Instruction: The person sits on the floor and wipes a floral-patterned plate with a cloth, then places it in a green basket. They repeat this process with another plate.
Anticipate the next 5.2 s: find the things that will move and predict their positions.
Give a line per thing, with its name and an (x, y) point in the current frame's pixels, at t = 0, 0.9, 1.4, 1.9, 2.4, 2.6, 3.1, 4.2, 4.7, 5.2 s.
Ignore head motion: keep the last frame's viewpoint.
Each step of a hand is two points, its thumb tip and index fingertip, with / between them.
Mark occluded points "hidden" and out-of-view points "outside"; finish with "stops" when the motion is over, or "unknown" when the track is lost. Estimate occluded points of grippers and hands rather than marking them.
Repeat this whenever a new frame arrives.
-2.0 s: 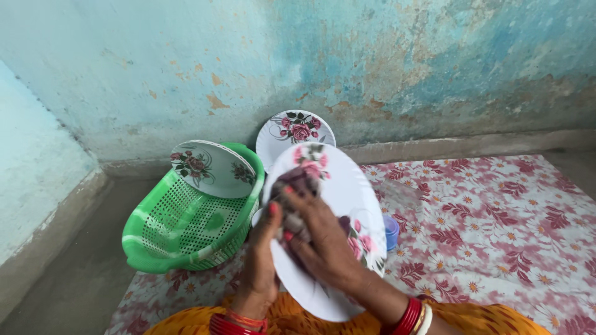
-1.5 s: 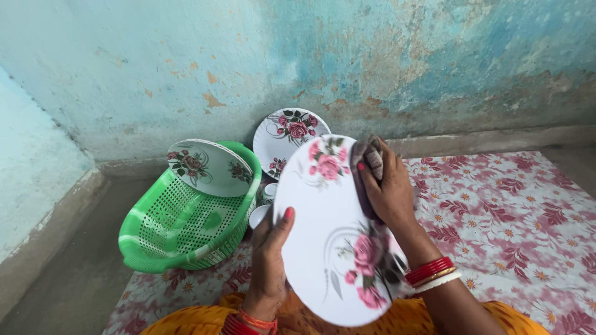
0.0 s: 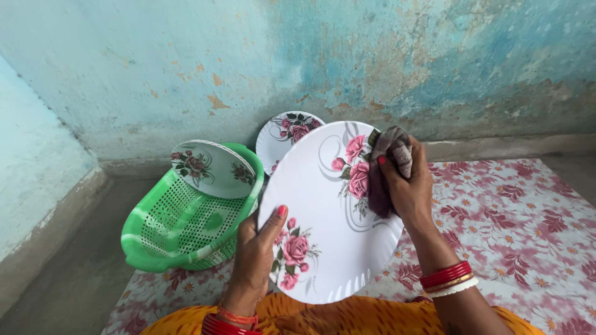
white rose-patterned plate: (330, 212) (341, 221) (329, 216) (271, 200) (358, 231) (358, 235) (317, 246) (204, 174) (214, 177) (218, 177)
maroon checked cloth: (389, 166) (304, 200) (369, 172) (284, 218) (333, 177) (367, 163) (376, 207) (252, 170) (256, 177) (258, 182)
left hand: (285, 208)/(294, 215) (273, 210)/(293, 205) (271, 203)/(287, 198) (207, 204)/(226, 192) (306, 213)/(316, 210) (303, 215)/(311, 212) (251, 218)/(267, 216) (166, 166)/(162, 165) (183, 168)/(178, 161) (187, 165)/(182, 155)
right hand: (384, 161)/(400, 139) (295, 238)/(297, 189) (357, 177)/(373, 146) (284, 247)/(287, 205) (323, 202)/(336, 159) (355, 175)/(372, 139) (365, 199)/(369, 179) (249, 168)/(255, 152) (253, 176)/(259, 164) (255, 181)/(261, 168)

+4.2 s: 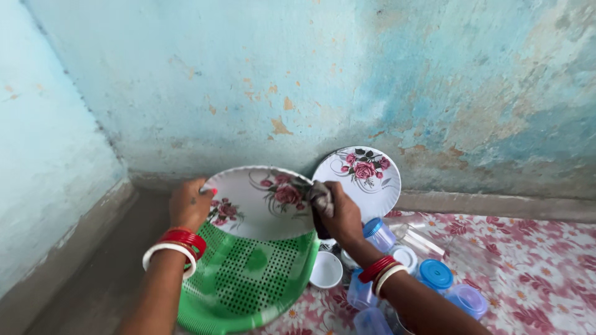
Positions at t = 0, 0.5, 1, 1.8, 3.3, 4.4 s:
maroon checked cloth: (320, 205) (313, 209) (313, 214) (311, 206) (304, 205) (307, 204)
left hand: (215, 189)/(209, 186) (225, 189)/(219, 179) (230, 185)/(225, 174) (229, 181)/(230, 169) (258, 186)/(264, 154) (257, 186)/(264, 163)
right hand: (317, 202)/(326, 184) (310, 208)/(318, 194) (310, 213)/(318, 198) (307, 206)/(316, 190) stops

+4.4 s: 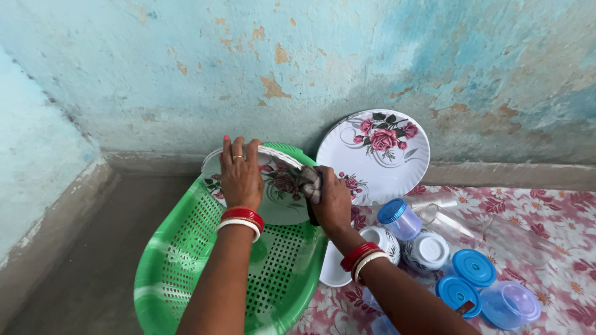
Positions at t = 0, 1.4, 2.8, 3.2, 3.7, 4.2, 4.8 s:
maroon checked cloth: (311, 189) (318, 194) (418, 251) (469, 266) (503, 239) (489, 216) (506, 291)
left hand: (248, 170)/(255, 141) (251, 175)/(264, 132) (395, 261)/(413, 208) (495, 277)/(449, 225) (452, 199)/(452, 209) (465, 180)/(440, 189) (530, 221)/(524, 204)
right hand: (308, 189)/(319, 169) (313, 194)/(327, 172) (407, 255)/(424, 220) (498, 235)/(458, 231) (563, 199)/(518, 188) (514, 227)/(508, 199) (515, 273)/(483, 247)

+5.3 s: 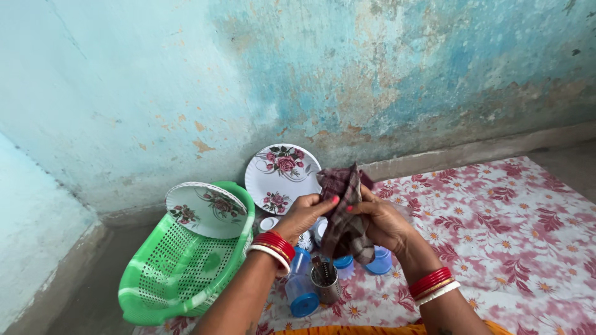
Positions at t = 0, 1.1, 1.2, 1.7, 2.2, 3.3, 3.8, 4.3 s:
maroon checked cloth: (345, 212) (329, 215) (332, 214) (328, 213) (329, 217) (350, 217) (345, 226) (314, 212)
left hand: (337, 199)/(338, 207) (286, 178)/(289, 180) (287, 179)/(290, 180) (272, 195)/(279, 188) (295, 195)/(288, 177) (338, 288)/(343, 245) (334, 235)/(335, 232) (294, 216)/(298, 197)
right hand: (351, 208)/(341, 182) (372, 183)/(368, 188) (377, 181)/(368, 187) (373, 193)/(371, 186) (361, 193)/(358, 176) (363, 187)/(353, 171) (354, 202)/(341, 192) (355, 195)/(347, 180)

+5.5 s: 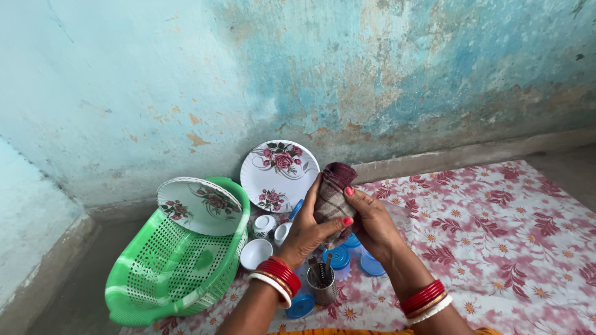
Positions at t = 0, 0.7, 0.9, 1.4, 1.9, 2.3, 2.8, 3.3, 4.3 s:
white rose-patterned plate: (280, 176) (280, 176) (280, 176) (280, 176) (282, 167) (281, 169) (282, 170) (286, 175) (294, 178)
maroon checked cloth: (334, 200) (338, 202) (337, 200) (344, 205) (346, 210) (348, 211) (347, 212) (349, 210) (362, 198)
left hand: (350, 220)/(323, 174) (348, 221)/(331, 176) (344, 223)/(325, 177) (321, 191)/(305, 168) (285, 165)/(269, 143) (281, 162)/(267, 143) (276, 163)/(269, 150) (279, 168)/(277, 161) (247, 146)/(244, 148)
right hand: (352, 192)/(340, 197) (348, 193)/(342, 177) (343, 200)/(337, 183) (351, 200)/(352, 184) (352, 205)/(355, 189) (351, 207)/(356, 189) (350, 209)/(355, 190) (353, 206)/(358, 188) (370, 195)/(375, 170)

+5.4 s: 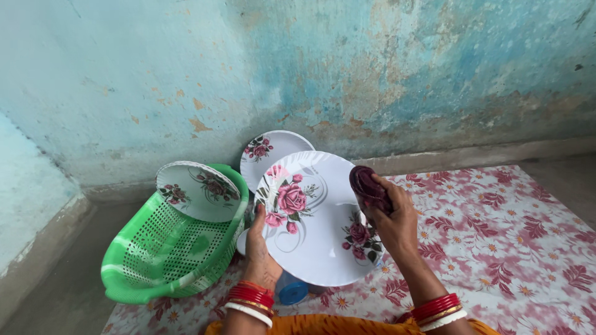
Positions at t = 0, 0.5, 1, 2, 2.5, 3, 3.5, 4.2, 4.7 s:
white rose-patterned plate: (321, 218) (312, 225) (347, 251) (318, 229) (305, 225) (334, 239) (339, 245) (335, 269) (307, 227)
maroon checked cloth: (370, 190) (297, 237) (348, 188) (345, 193) (284, 216) (328, 194) (374, 198) (335, 199) (354, 202)
left hand: (260, 202)/(280, 200) (258, 218)/(280, 217) (300, 230)/(302, 224) (275, 219)/(284, 207) (261, 222)/(269, 212) (307, 232)/(310, 219) (308, 237)/(314, 220) (304, 238)/(310, 239) (252, 220)/(254, 216)
right hand: (370, 209)/(377, 179) (301, 267)/(292, 234) (349, 206)/(353, 178) (346, 208)/(351, 180) (292, 243)/(284, 208) (330, 210)/(341, 175) (375, 189)/(384, 177) (332, 216)/(338, 178) (354, 206)/(364, 180)

